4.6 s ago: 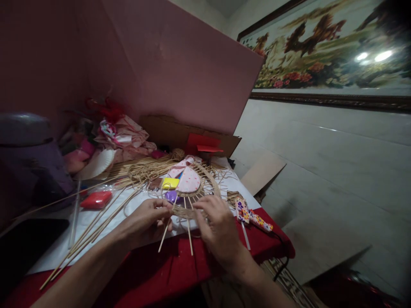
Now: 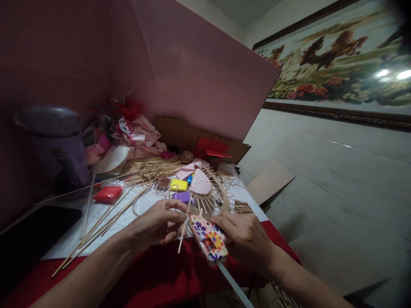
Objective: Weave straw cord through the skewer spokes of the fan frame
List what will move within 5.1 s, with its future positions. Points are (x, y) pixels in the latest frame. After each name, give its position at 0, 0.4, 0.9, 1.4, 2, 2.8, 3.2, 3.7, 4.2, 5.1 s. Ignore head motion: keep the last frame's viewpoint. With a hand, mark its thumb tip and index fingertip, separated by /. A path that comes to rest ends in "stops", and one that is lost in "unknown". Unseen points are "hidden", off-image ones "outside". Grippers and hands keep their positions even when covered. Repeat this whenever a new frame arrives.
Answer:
floral hot glue gun: (209, 238) (209, 238) (214, 243) (211, 243) (210, 241) (210, 243) (211, 242) (227, 237) (261, 211) (261, 228)
right hand: (221, 229)/(210, 225) (223, 228)/(211, 223) (227, 236)/(215, 230) (224, 236)/(212, 231) (224, 233)/(212, 229) (226, 232)/(217, 234) (227, 231)/(215, 230) (231, 232)/(223, 222) (267, 217)/(260, 206) (202, 219)/(195, 213)

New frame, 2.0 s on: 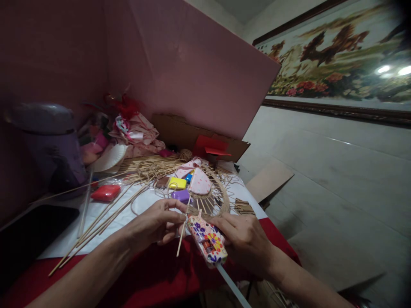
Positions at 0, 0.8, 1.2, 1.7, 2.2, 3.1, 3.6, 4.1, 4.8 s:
floral hot glue gun: (207, 239) (208, 240) (209, 240) (224, 235) (260, 208) (258, 225) stops
left hand: (188, 218)/(188, 211) (187, 219)/(188, 213) (187, 218)/(189, 214) (187, 217)/(188, 212) (185, 213)/(187, 209) (185, 211)/(185, 218) (184, 213)/(182, 222) (184, 214)/(184, 216) (185, 209)/(182, 221)
right hand: (222, 230)/(211, 226) (224, 229)/(215, 231) (225, 229)/(213, 228) (229, 230)/(221, 220) (266, 215)/(258, 203) (200, 217)/(193, 211) (190, 219)/(184, 213) (189, 215)/(186, 212) (188, 225)/(183, 213)

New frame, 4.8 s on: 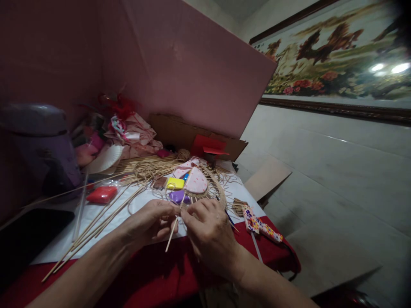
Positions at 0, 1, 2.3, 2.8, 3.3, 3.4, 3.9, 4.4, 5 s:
right hand: (186, 226)/(180, 214) (185, 225)/(182, 221) (185, 226)/(182, 222) (187, 232)/(180, 221) (184, 225)/(181, 217) (183, 224)/(182, 220) (191, 228)/(182, 213) (192, 221)/(182, 212) (190, 218)/(181, 214)

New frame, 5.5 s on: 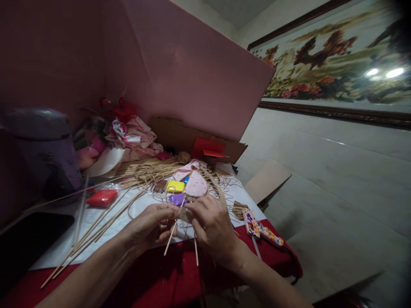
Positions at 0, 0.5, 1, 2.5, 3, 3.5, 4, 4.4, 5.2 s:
straw cord strand: hidden (205, 245) (208, 242) (193, 200) (199, 215) (204, 229) (188, 208) (181, 210) (188, 208)
left hand: (182, 214)/(182, 217) (179, 202)/(181, 211) (181, 200)/(178, 211) (179, 208)/(176, 204) (177, 202)/(171, 204) (177, 207)/(172, 204) (179, 211)/(176, 205) (178, 213)/(177, 204) (175, 207)/(176, 205)
right hand: (193, 216)/(185, 211) (204, 211)/(210, 222) (216, 220)/(214, 230) (195, 206)/(190, 206) unknown

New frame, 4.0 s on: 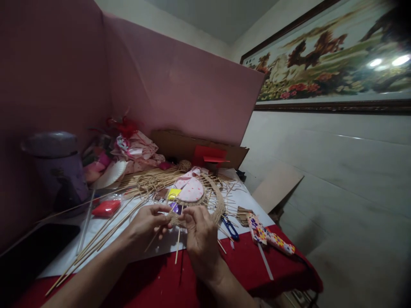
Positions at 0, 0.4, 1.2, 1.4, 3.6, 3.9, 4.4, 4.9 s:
woven fan frame with skewer spokes and pink center: (195, 203) (194, 203) (195, 202) (194, 205) hidden (149, 183) stops
straw cord strand: (184, 214) (178, 216) (184, 214) (194, 213) (221, 216) (207, 206) (197, 201) (179, 207)
right hand: (190, 215)/(183, 214) (183, 219)/(178, 219) (189, 215)/(184, 213) (198, 205)/(196, 210) (237, 207)/(223, 221) (211, 196)/(209, 207) (196, 193)/(198, 195) (182, 206)/(175, 202)

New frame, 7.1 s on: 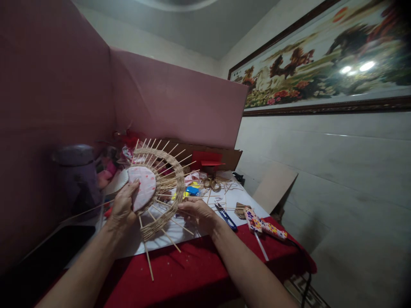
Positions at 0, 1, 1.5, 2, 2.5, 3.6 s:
straw cord strand: (180, 206) (182, 202) (185, 196) (184, 199) (186, 211) (203, 209)
right hand: (179, 206)/(175, 205) (181, 200)/(178, 202) (187, 192)/(187, 197) (183, 199)/(185, 202) (181, 211)/(180, 215) (204, 211)/(201, 217)

